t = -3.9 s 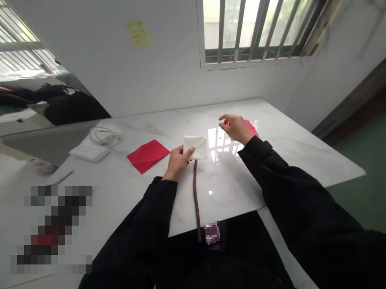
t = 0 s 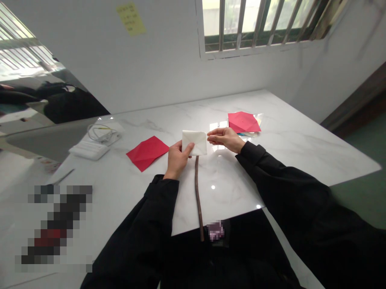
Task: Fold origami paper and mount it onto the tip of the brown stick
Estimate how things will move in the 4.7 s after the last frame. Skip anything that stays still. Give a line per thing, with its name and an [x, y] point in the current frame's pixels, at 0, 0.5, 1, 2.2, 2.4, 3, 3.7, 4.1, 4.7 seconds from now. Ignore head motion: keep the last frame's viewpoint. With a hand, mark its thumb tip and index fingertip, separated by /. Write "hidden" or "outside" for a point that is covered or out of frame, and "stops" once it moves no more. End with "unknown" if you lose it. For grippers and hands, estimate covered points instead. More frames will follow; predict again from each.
small metal pin: [208, 138] [208, 139] [204, 144] [202, 147] hidden hidden hidden hidden hidden
left hand: [195, 142]/[193, 143] [194, 142]/[193, 142] [197, 144]/[196, 144] [202, 146]/[199, 146] stops
right hand: [208, 138]/[208, 136] [207, 139]/[209, 138] [203, 144]/[204, 144] [202, 148]/[202, 148] [202, 147]/[202, 148] [202, 144]/[202, 145] [203, 143]/[202, 144] [202, 146]/[201, 146] [201, 147]/[200, 147]

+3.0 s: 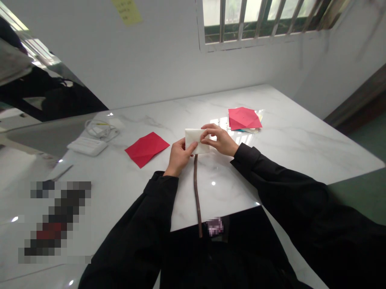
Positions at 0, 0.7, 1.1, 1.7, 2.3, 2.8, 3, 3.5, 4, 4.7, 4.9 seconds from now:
right hand: [201, 141]/[201, 141] [202, 140]/[201, 140] [201, 143]/[200, 142] [200, 144]/[199, 143] [200, 143]/[200, 143] [200, 141]/[201, 142] [200, 141]/[201, 142] [199, 141]/[200, 136] [197, 142]/[200, 124] [199, 141]/[199, 141] [199, 142]/[200, 142]

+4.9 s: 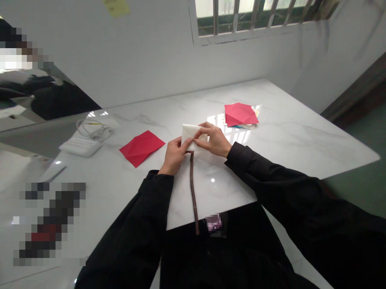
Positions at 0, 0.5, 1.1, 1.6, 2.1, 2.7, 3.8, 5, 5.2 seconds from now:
small metal pin: hidden [200, 175] [198, 178] [198, 140] [200, 140] [200, 137] [202, 132] hidden hidden
right hand: [195, 140]/[195, 140] [196, 138]/[197, 139] [200, 182]/[198, 181] [195, 142]/[197, 142] [198, 141]/[200, 141] [198, 139]/[201, 140] [200, 131]/[202, 131] [196, 142]/[198, 144] [196, 142]/[198, 144]

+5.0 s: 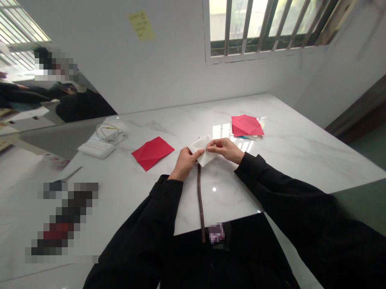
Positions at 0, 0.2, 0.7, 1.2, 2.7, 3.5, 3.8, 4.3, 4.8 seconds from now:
right hand: [205, 149]/[207, 151] [206, 149]/[207, 151] [206, 148]/[206, 151] [208, 148]/[209, 149] [204, 149]/[207, 149] [205, 147]/[206, 140] [204, 148]/[206, 144] stops

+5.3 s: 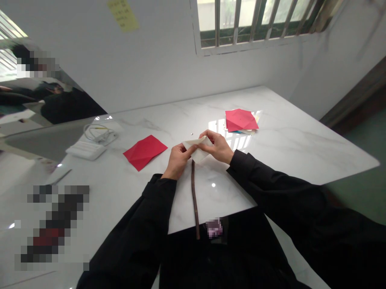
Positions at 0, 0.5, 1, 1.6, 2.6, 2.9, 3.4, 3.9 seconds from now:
cream folded origami paper: [197, 148] [197, 148] [197, 148] [208, 134] [209, 136] stops
brown wooden stick: [194, 199] [194, 199] [194, 199] [194, 199] [176, 183] [180, 191] [178, 191] [185, 184]
small metal pin: hidden hidden [197, 146] [207, 132] hidden hidden hidden hidden
left hand: [199, 144]/[198, 143] [199, 144]/[198, 144] [196, 144]/[193, 142] [181, 135]/[180, 136] [195, 145]/[197, 140] stops
right hand: [196, 145]/[200, 141] [197, 147]/[202, 140] [196, 145]/[200, 139] [205, 133]/[207, 132] [207, 137]/[206, 137] [208, 137]/[206, 137] [208, 138]/[205, 140] [207, 139]/[206, 142]

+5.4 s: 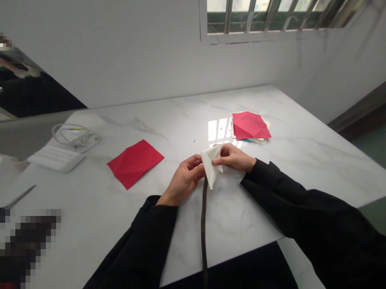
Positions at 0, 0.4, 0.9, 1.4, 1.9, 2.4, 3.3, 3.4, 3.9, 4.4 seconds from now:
cream folded origami paper: [211, 164] [209, 165] [193, 152] [185, 137] [187, 139] [193, 141] [194, 140] [195, 140] [198, 141] [195, 137]
brown wooden stick: [203, 225] [206, 233] [212, 217] [222, 196] [216, 192] [203, 203] [203, 205] [202, 204] [198, 206] [199, 201]
small metal pin: hidden hidden [193, 151] [186, 138] [188, 139] [194, 139] [194, 139] [195, 140] [199, 140] [196, 138]
left hand: [210, 164]/[210, 160] [208, 166]/[210, 159] [192, 153]/[192, 145] [186, 150]/[182, 142] [202, 160]/[191, 151] stops
right hand: [212, 163]/[210, 160] [209, 166]/[207, 158] [205, 150]/[207, 145] [201, 183]/[204, 190] [200, 172]/[202, 181] [219, 140]/[218, 128] [220, 146]/[216, 135] [219, 146]/[214, 137] [217, 138]/[211, 143] unknown

